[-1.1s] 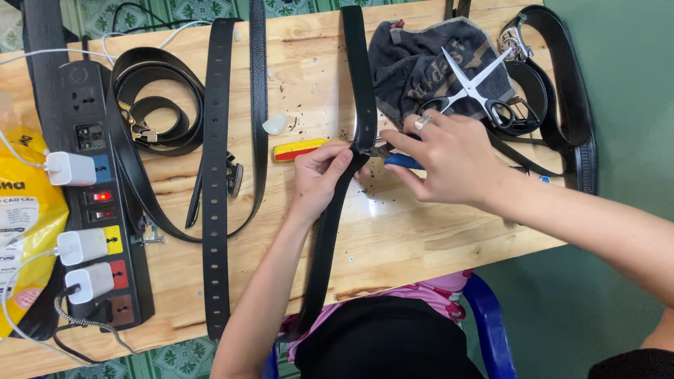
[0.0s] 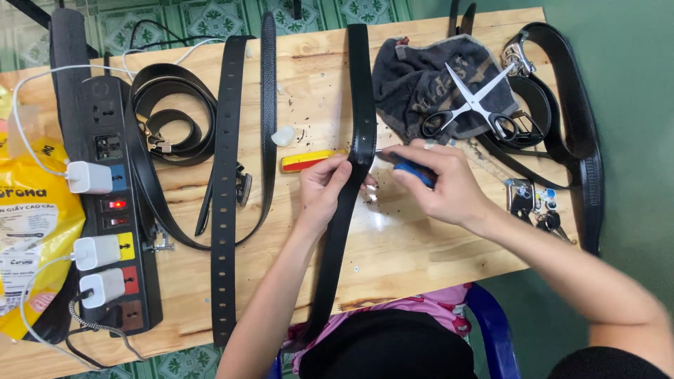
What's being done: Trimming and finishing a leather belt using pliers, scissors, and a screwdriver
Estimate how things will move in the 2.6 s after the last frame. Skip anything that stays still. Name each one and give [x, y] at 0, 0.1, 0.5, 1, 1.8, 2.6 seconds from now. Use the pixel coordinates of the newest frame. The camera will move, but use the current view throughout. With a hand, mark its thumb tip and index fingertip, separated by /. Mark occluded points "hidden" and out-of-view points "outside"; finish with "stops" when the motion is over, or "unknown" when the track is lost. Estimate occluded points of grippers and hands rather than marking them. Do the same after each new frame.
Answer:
long black leather belt: [357, 172] [357, 171] [355, 164] [360, 157] [358, 159] [344, 160]
left hand: [351, 163]/[362, 160] [355, 164]/[365, 159] [363, 169]/[359, 163] [359, 160]/[367, 156] [360, 169]/[364, 163] [343, 171]/[343, 173]
right hand: [392, 172]/[383, 152] [397, 170]/[393, 142] [393, 159]/[400, 127] [395, 157]/[401, 128] [386, 162]/[392, 134] [387, 163]/[396, 136]

